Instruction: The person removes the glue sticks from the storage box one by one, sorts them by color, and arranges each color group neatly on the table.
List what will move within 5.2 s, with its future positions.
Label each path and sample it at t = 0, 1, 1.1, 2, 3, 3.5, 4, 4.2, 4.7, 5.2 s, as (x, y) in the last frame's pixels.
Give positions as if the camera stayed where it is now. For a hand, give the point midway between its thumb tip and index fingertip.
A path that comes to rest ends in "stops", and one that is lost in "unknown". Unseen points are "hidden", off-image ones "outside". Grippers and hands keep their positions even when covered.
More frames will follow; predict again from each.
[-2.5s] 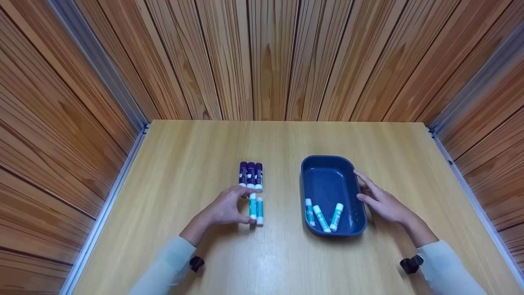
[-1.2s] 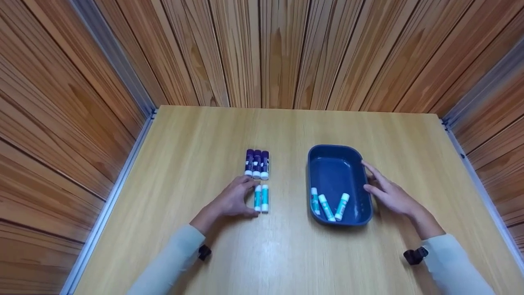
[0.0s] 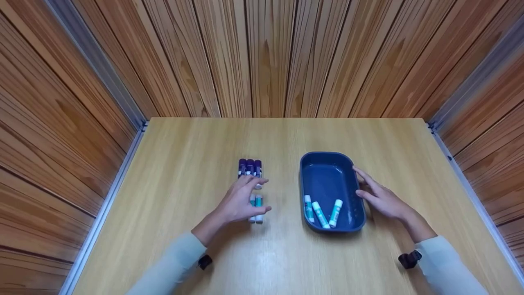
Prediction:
teal and white glue stick: (335, 213) (335, 213) (335, 213) (335, 213) (335, 213) (345, 216) stops
teal and white glue stick: (309, 208) (309, 208) (309, 208) (309, 208) (314, 217) stops
teal and white glue stick: (320, 215) (320, 215) (320, 215) (320, 215) (325, 220) (331, 221) hidden hidden hidden hidden
left hand: (274, 194) (320, 193) (324, 192) (347, 198) (349, 202) (352, 205) (353, 212) stops

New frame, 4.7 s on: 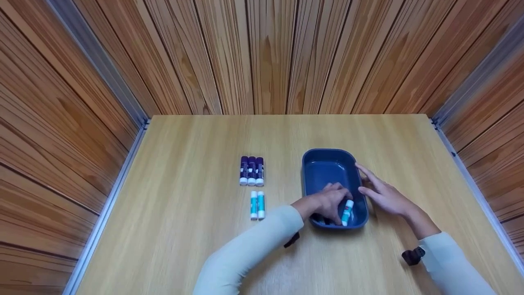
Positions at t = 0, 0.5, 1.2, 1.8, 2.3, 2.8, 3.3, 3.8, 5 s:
teal and white glue stick: (347, 212) (348, 211) (350, 209) (350, 202) (338, 199) (327, 196) (313, 190) (293, 185) (252, 189)
left hand: (353, 211) (355, 210) (356, 207) (357, 201) (345, 197) (335, 194) (319, 189) (300, 184) (257, 187)

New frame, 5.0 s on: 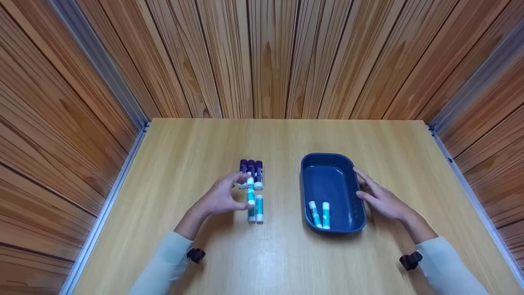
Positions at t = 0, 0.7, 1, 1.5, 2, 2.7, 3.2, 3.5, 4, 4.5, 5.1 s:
teal and white glue stick: (251, 192) (243, 202) stops
left hand: (256, 191) (249, 201) (250, 203) (251, 206) (251, 207) (251, 199) (259, 196) (269, 194) (290, 194) (311, 198) (337, 202)

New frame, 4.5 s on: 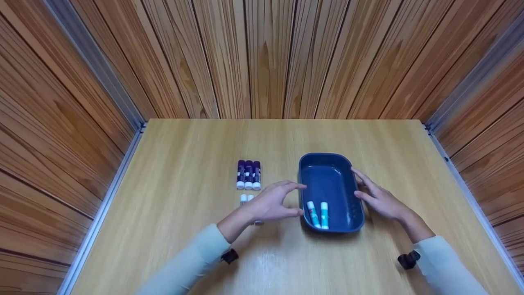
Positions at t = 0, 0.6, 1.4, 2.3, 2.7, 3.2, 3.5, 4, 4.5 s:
teal and white glue stick: (314, 214) (314, 214) hidden (336, 213) stops
teal and white glue stick: (324, 216) (324, 216) (324, 216) (344, 213) (347, 216) stops
left hand: (310, 199) (336, 202) (352, 203) (349, 201) (351, 201) (351, 208) (347, 210) (347, 212) (344, 214)

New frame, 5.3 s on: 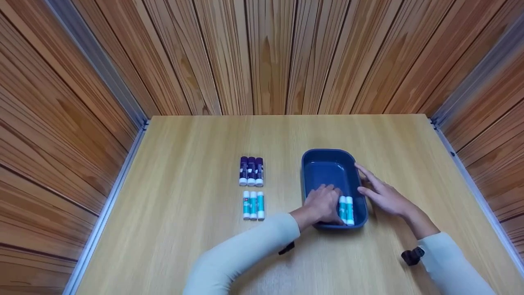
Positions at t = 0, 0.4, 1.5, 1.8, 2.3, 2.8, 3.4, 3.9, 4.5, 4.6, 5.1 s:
teal and white glue stick: (343, 209) (346, 208) (349, 204) (349, 199) (338, 193) (320, 184) (299, 179) (280, 178) (251, 176) (248, 178) (237, 191)
left hand: (347, 210) (352, 208) (355, 203) (355, 198) (344, 192) (326, 184) (305, 179) (285, 177) (256, 177) (253, 178) (242, 191)

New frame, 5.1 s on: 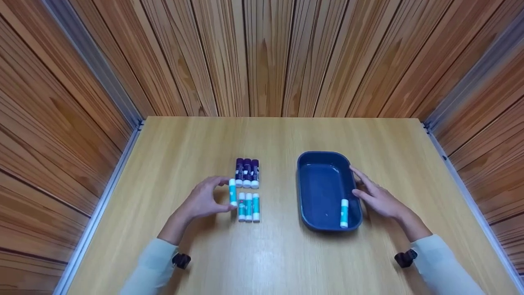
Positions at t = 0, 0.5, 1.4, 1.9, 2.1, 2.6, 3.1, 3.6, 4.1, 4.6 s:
teal and white glue stick: (232, 193) (234, 204) stops
left hand: (238, 193) (239, 203) (241, 206) (241, 201) (243, 198) (254, 192) (277, 192) (300, 194) (322, 197) (341, 201)

